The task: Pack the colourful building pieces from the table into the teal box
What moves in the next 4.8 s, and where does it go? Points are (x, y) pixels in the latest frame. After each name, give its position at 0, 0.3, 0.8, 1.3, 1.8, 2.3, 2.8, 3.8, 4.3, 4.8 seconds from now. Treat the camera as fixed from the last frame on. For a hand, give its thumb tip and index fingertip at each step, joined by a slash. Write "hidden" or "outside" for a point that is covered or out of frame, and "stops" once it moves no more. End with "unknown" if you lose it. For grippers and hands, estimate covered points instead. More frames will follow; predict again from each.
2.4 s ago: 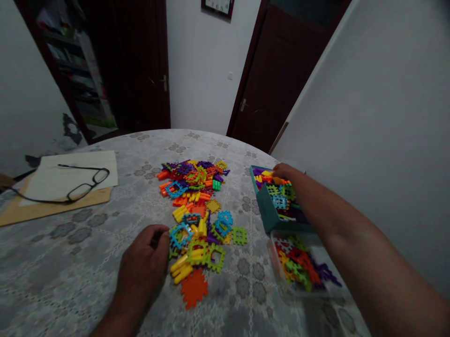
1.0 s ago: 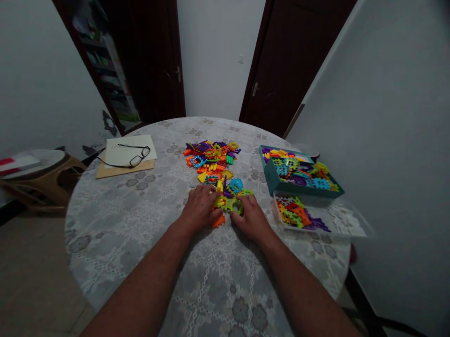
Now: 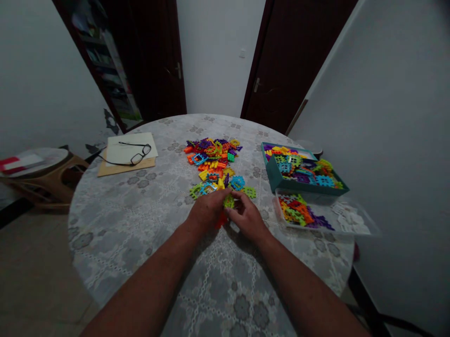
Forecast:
orange square piece: (221, 221) (221, 221) (217, 219) (234, 198) (227, 202) (224, 198) (221, 196) hidden hidden hidden
lime green square frame piece: (229, 201) (231, 199) (201, 182) (220, 197) hidden hidden hidden hidden hidden hidden
lime green window piece: (250, 192) (250, 192) (250, 192) (249, 194) (248, 196) (247, 198) (230, 202) (223, 198) hidden hidden
blue square frame piece: (237, 184) (237, 184) (237, 184) (237, 184) (237, 184) (237, 184) (237, 184) (239, 190) (229, 195) (226, 194)
left hand: (221, 207)/(232, 193) (224, 203)/(230, 187) (202, 184)/(200, 180) (222, 196)/(223, 191) (227, 202)/(228, 197) (222, 197)/(221, 185) (228, 202)/(228, 190) (221, 195)/(221, 187) (229, 197)/(227, 187) unknown
right hand: (227, 210)/(228, 195) (230, 209)/(229, 192) (216, 228)/(220, 214) (237, 208)/(235, 190) (239, 206)/(235, 187) (248, 202)/(249, 193) (229, 211)/(227, 192) (240, 201)/(239, 197) (225, 206)/(232, 186) (229, 200)/(230, 189)

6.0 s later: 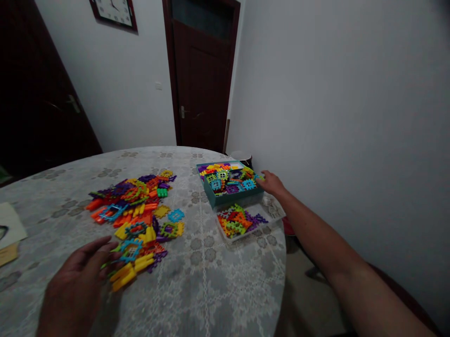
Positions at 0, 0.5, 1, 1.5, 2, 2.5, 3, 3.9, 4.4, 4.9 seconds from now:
yellow ridged piece: (123, 276) (123, 276) (123, 276) (123, 276) (129, 278) (143, 261) (167, 250) (173, 244) (175, 242) (174, 239)
yellow ridged piece: (143, 262) (143, 262) (143, 262) (143, 262) (146, 270) (155, 263) hidden hidden hidden hidden
right hand: (258, 179)/(262, 173) (259, 181)/(258, 183) (257, 184)/(257, 184) (171, 259)/(166, 252) (150, 274)/(143, 271) (149, 258)/(153, 251) (162, 251)/(168, 241) (167, 250)/(165, 239) (165, 245)/(167, 239) (164, 243)/(168, 239)

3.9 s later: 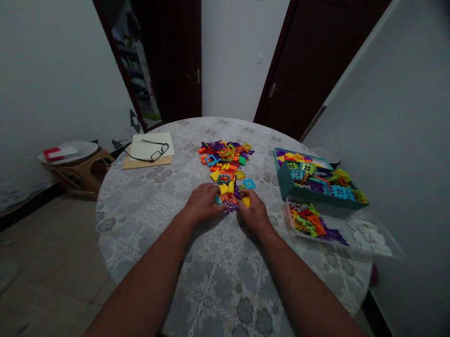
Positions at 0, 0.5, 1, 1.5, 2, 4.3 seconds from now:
left hand: (225, 205)/(221, 196) (226, 187)/(223, 188) (231, 196)/(234, 193) (223, 191)/(223, 182) (231, 188)/(233, 183) (205, 181)/(205, 184)

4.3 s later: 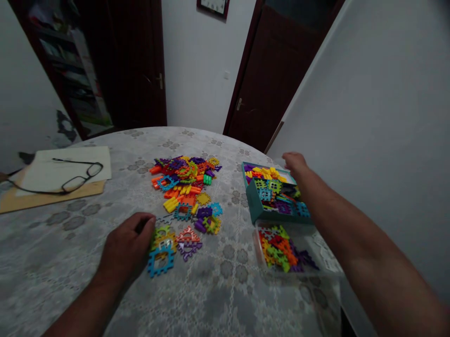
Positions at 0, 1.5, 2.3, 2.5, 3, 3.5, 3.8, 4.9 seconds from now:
blue square frame piece: (161, 261) (180, 229) (181, 232) hidden hidden hidden hidden hidden
yellow window piece: (163, 235) (187, 241) (193, 241) (194, 241) (195, 239) (193, 238) (191, 249) (184, 233)
left hand: (154, 218)/(155, 222) (176, 235)/(176, 234) (180, 234)/(179, 234) (190, 244)/(193, 243) (179, 233)/(180, 218) (186, 233)/(187, 228) (193, 246)/(195, 233) (183, 238)/(188, 219)
right hand: (283, 147)/(284, 148) (192, 254)/(193, 238) (192, 257)/(193, 238) (186, 261)/(185, 237) (199, 255)/(198, 249) (200, 252)/(199, 238) (192, 263)/(188, 239) (215, 240)/(213, 233)

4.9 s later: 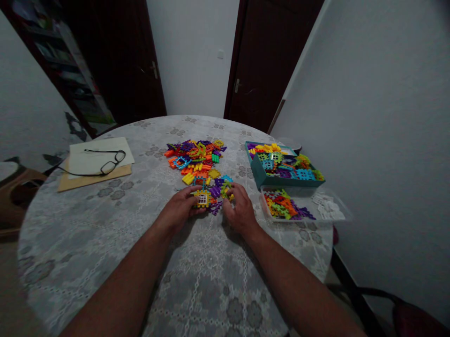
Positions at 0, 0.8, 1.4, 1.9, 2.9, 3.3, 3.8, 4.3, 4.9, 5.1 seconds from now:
lime green square frame piece: (227, 191) (201, 194) (189, 189) (188, 185) (184, 187) (184, 188) (195, 188) (224, 205) (259, 187) (301, 156)
purple triangle piece: (214, 208) (214, 208) (215, 207) (249, 192) hidden hidden hidden hidden hidden hidden
orange triangle piece: hidden hidden (207, 199) (207, 199) (205, 200) (216, 214) (277, 191) hidden hidden hidden
left hand: (203, 200)/(204, 187) (201, 196)/(202, 184) (190, 189)/(188, 180) (189, 188)/(185, 179) (186, 186)/(182, 178) (186, 185)/(182, 178) (196, 187)/(190, 176) (226, 206)/(226, 192) (218, 196)/(216, 187) (184, 182)/(182, 179)
right hand: (228, 200)/(225, 195) (221, 206)/(218, 191) (215, 214)/(217, 206) (244, 197)/(246, 193) (210, 209)/(209, 207) (221, 218)/(223, 219) (281, 194)/(281, 195) (229, 215)/(228, 197) (263, 187)/(259, 180) (296, 159)/(297, 156)

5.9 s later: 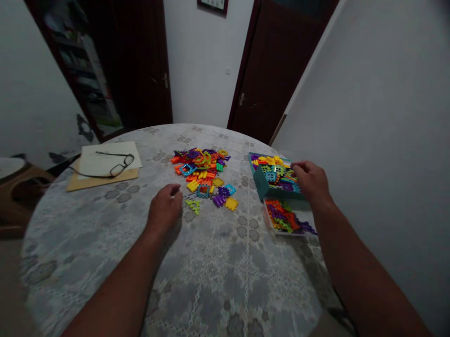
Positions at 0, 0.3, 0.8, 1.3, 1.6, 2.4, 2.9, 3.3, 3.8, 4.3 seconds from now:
lime green triangle piece: (194, 206) (194, 206) (199, 214) (204, 222) (198, 220) stops
yellow square piece: (231, 203) (231, 203) (230, 204) (229, 205) (228, 206) (228, 202) (225, 209) (223, 213) hidden hidden
purple square piece: (224, 193) (224, 193) hidden hidden hidden (182, 192) (189, 196) (194, 198) (203, 202) hidden
blue window piece: (229, 189) (229, 189) (229, 189) (229, 189) (229, 189) (229, 189) (227, 194) (230, 206) (210, 206) (189, 197)
purple ridged piece: (219, 200) (219, 200) (219, 203) (221, 203) (221, 200) (208, 211) stops
left hand: (180, 193)/(182, 188) (190, 205)/(192, 193) (205, 216)/(208, 206) (205, 213)/(209, 205) (206, 204)/(208, 202) (179, 188)/(178, 189) (190, 191)/(188, 192) (196, 195)/(195, 195) (211, 205)/(209, 201) (188, 194)/(186, 188)
right hand: (294, 167)/(290, 166) (232, 198)/(228, 190) (220, 209)/(219, 196) (225, 208)/(224, 203) (230, 200)/(228, 199) (226, 203)/(221, 197) (228, 200)/(226, 192) (233, 201)/(231, 197) (215, 201)/(216, 201) (219, 203)/(210, 196)

